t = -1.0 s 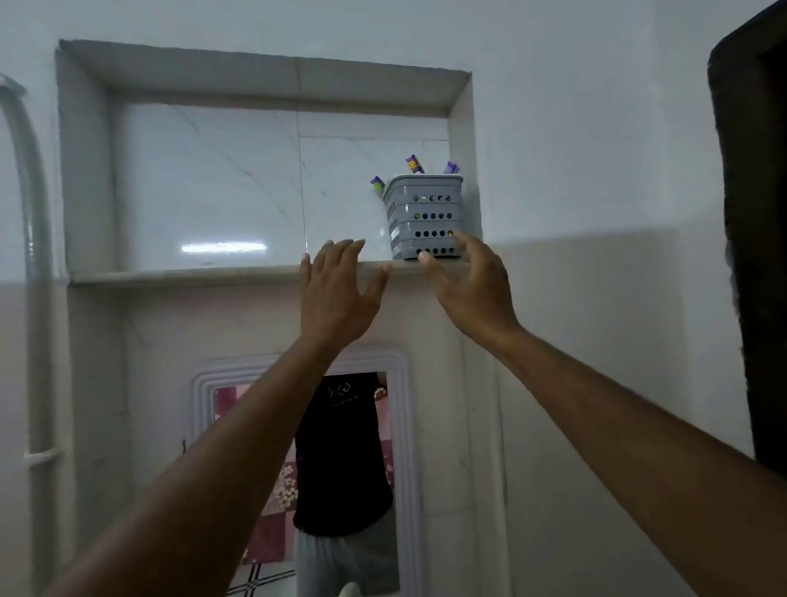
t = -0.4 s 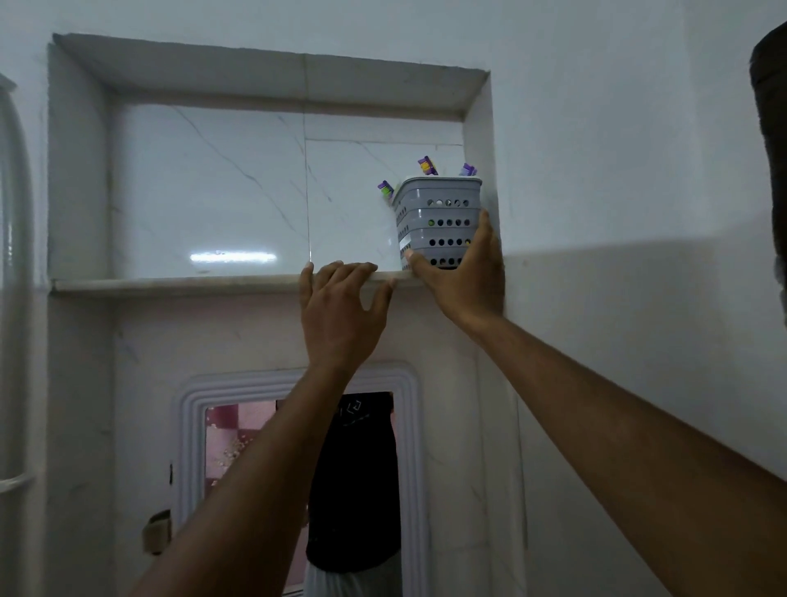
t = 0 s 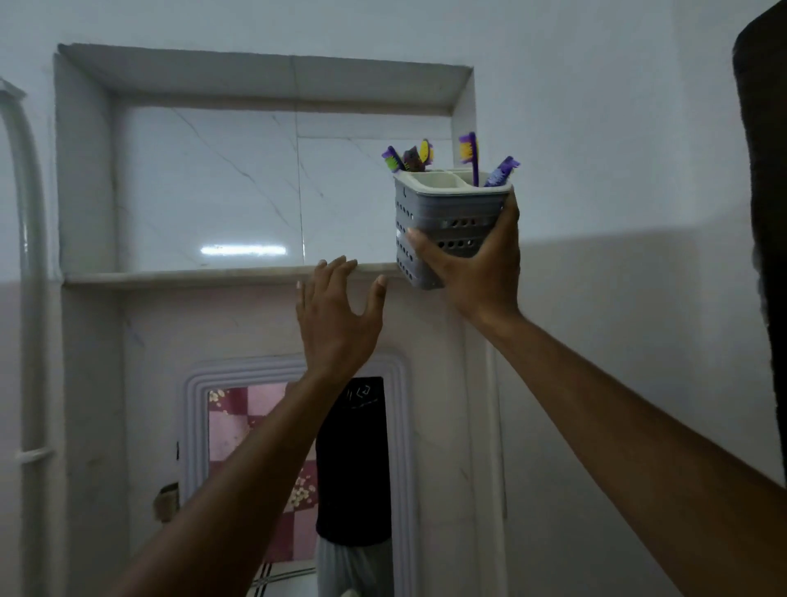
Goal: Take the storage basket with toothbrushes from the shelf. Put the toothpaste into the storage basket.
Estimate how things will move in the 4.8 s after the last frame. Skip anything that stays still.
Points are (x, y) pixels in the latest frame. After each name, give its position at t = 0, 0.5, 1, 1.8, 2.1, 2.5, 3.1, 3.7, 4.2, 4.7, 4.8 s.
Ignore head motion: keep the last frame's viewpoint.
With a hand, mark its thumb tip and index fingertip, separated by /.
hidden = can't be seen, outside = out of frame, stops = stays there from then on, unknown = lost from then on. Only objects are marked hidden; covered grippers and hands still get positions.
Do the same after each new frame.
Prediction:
gray perforated toothbrush basket: (450, 229) (475, 475) outside outside outside outside outside outside outside outside outside
left hand: (380, 278)/(355, 261) (377, 480)/(356, 453) outside outside outside outside outside outside outside outside outside
right hand: (411, 230)/(500, 186) (438, 489)/(508, 419) outside outside outside outside outside outside outside outside outside

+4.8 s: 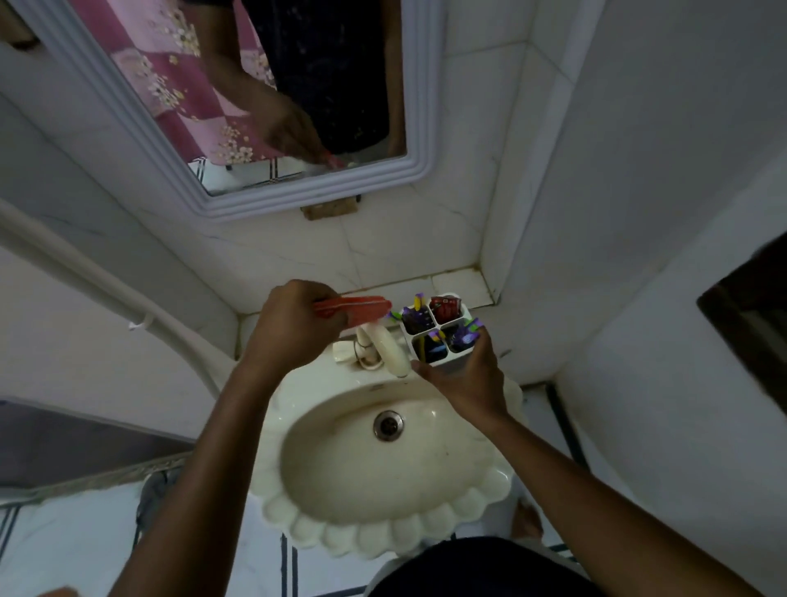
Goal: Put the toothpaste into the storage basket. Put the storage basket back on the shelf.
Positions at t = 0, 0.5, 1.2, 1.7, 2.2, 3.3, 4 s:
gray perforated toothbrush basket: (439, 335) (448, 340) (448, 343) (447, 338) (531, 208) hidden hidden
dark red toothpaste tube with white cap: (445, 308) (449, 311) (448, 312) (454, 303) (565, 101) hidden hidden
orange-red toothpaste tube: (352, 309) (422, 329) (436, 347) (435, 328) (524, 135) hidden hidden
left hand: (342, 315)/(342, 317) (420, 325)/(409, 321) (433, 334)/(422, 328) (390, 318)/(375, 295) (399, 182)/(356, 141) unknown
right hand: (408, 364)/(462, 330) (411, 374)/(471, 330) (410, 371)/(482, 332) (412, 357)/(479, 314) (489, 208)/(584, 128) unknown

